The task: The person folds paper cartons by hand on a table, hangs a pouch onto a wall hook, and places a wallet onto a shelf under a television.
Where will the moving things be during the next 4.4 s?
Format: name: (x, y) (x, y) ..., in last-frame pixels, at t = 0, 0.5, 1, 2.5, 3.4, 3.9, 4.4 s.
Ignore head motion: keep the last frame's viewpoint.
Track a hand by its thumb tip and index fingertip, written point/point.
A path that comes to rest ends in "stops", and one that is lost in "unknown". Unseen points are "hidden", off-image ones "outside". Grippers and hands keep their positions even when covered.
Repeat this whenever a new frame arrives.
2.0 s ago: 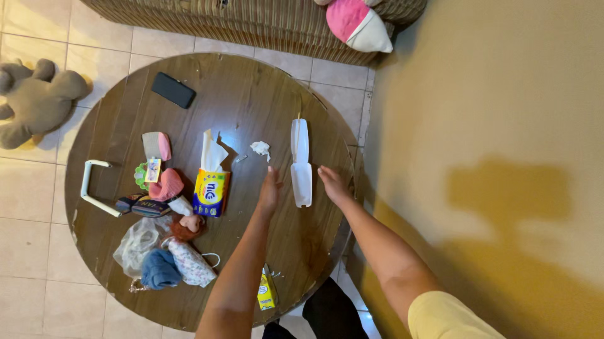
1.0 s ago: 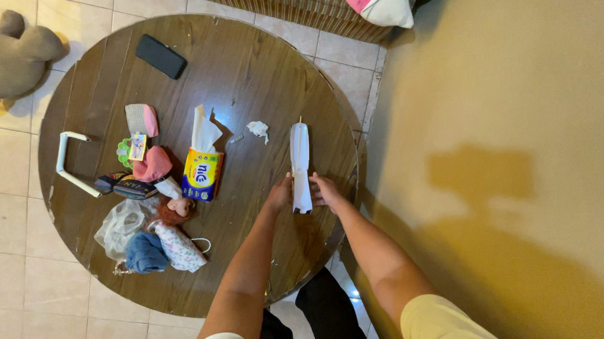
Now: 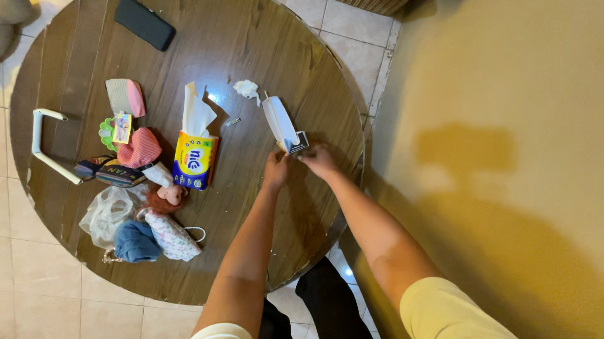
yellow and white paper carton: (285, 130) (285, 136) (281, 143) (227, 166) (203, 142) (209, 143) (204, 156)
crumpled white tissue: (246, 89) (246, 89) (246, 89) (246, 89) (246, 89) (178, 127) outside
left hand: (289, 150)/(283, 146) (288, 152)/(282, 142) (284, 160)/(275, 151) (230, 186)/(208, 176) (209, 162)/(193, 160) (215, 167)/(199, 161) (211, 184)/(192, 172)
right hand: (297, 157)/(305, 148) (287, 158)/(290, 138) (290, 166)/(297, 154) (236, 198)/(244, 167) (254, 121)/(249, 100) (260, 132)/(258, 122) (229, 148)/(212, 149)

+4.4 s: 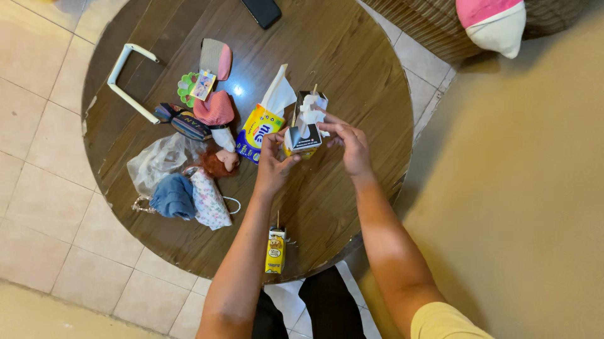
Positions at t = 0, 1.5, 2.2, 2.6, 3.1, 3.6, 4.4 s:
yellow and white paper carton: (304, 130) (303, 159) (297, 170) (297, 173) (299, 171) (298, 171) (270, 205)
crumpled white tissue: (312, 111) (312, 143) hidden hidden hidden hidden hidden
left hand: (300, 157)/(283, 141) (290, 193)/(270, 169) (288, 178)/(271, 162) (292, 181)/(278, 155) (300, 187)/(283, 148) (293, 181)/(274, 150) (270, 215)/(262, 189)
right hand: (341, 127)/(321, 124) (315, 161)/(343, 118) (311, 192)/(325, 132) (309, 184)/(318, 144) (309, 190)/(317, 148) (306, 184)/(314, 144) (286, 201)/(296, 161)

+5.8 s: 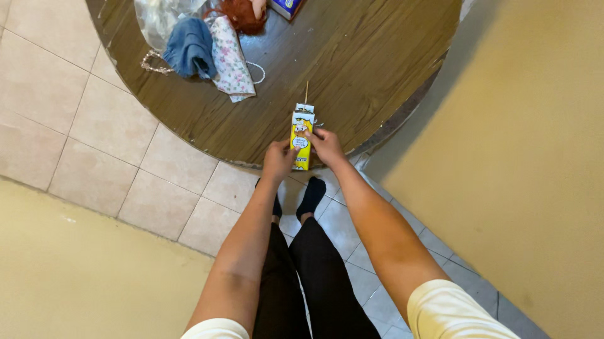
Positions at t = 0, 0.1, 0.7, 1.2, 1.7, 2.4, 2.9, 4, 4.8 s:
yellow and white paper carton: (301, 141) (303, 138) (304, 131) (314, 123) (403, 113) outside outside outside outside
yellow and white paper carton: (305, 109) (305, 109) hidden hidden hidden outside outside outside outside
left hand: (299, 148)/(295, 141) (300, 145)/(297, 138) (301, 132)/(293, 126) (313, 123)/(301, 108) (386, 127)/(379, 81) outside outside outside outside
right hand: (307, 134)/(304, 133) (308, 129)/(306, 134) (310, 124)/(307, 124) (324, 117)/(326, 112) (436, 109)/(475, 62) outside outside outside outside

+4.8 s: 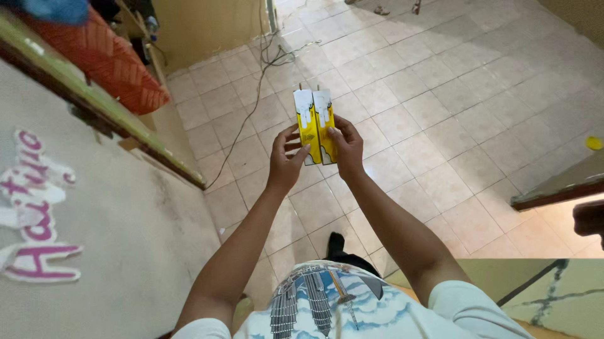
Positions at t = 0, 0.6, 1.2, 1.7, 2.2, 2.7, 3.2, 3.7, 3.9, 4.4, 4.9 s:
yellow and white paper carton: (325, 126) (367, 50) outside outside outside outside outside outside outside outside outside
yellow and white paper carton: (307, 127) (347, 48) outside outside outside outside outside outside outside outside outside
left hand: (309, 147)/(299, 125) (346, 66)/(338, 50) (339, 2)/outside outside outside outside outside outside outside outside outside
right hand: (331, 129)/(331, 116) (371, 53)/(374, 41) outside outside outside outside outside outside outside outside outside

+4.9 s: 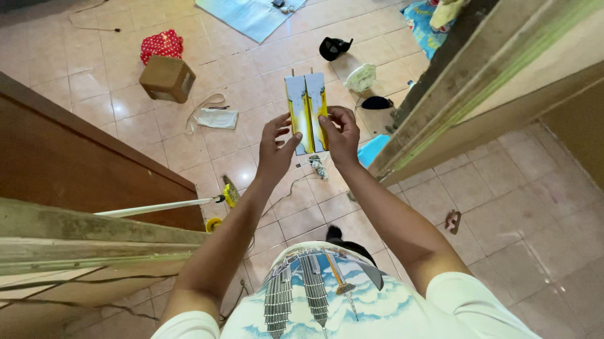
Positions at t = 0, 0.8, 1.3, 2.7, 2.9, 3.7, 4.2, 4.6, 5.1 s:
yellow and white paper carton: (318, 112) (249, 14) outside outside outside outside outside outside outside
yellow and white paper carton: (299, 115) (234, 14) outside outside outside outside outside outside outside
left hand: (300, 136)/(287, 115) (240, 28)/(227, 18) outside outside outside outside outside outside outside
right hand: (322, 118)/(325, 112) (261, 13)/(255, 12) outside outside outside outside outside outside outside

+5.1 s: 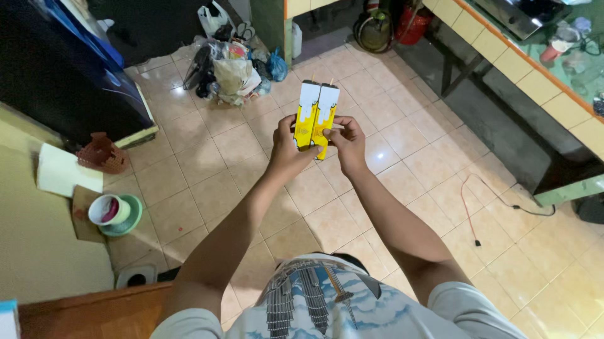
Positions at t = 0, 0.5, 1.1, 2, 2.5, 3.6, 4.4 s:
yellow and white paper carton: (325, 121) (308, 65) (294, 4) outside outside outside (201, 10)
yellow and white paper carton: (306, 115) (291, 57) outside outside outside outside (197, 7)
left hand: (317, 150)/(295, 121) (300, 87)/(283, 58) (286, 31)/outside outside outside outside (183, 15)/(196, 3)
right hand: (328, 131)/(333, 121) (311, 72)/(314, 65) (295, 19)/(298, 6) outside outside outside (184, 17)/(205, 11)

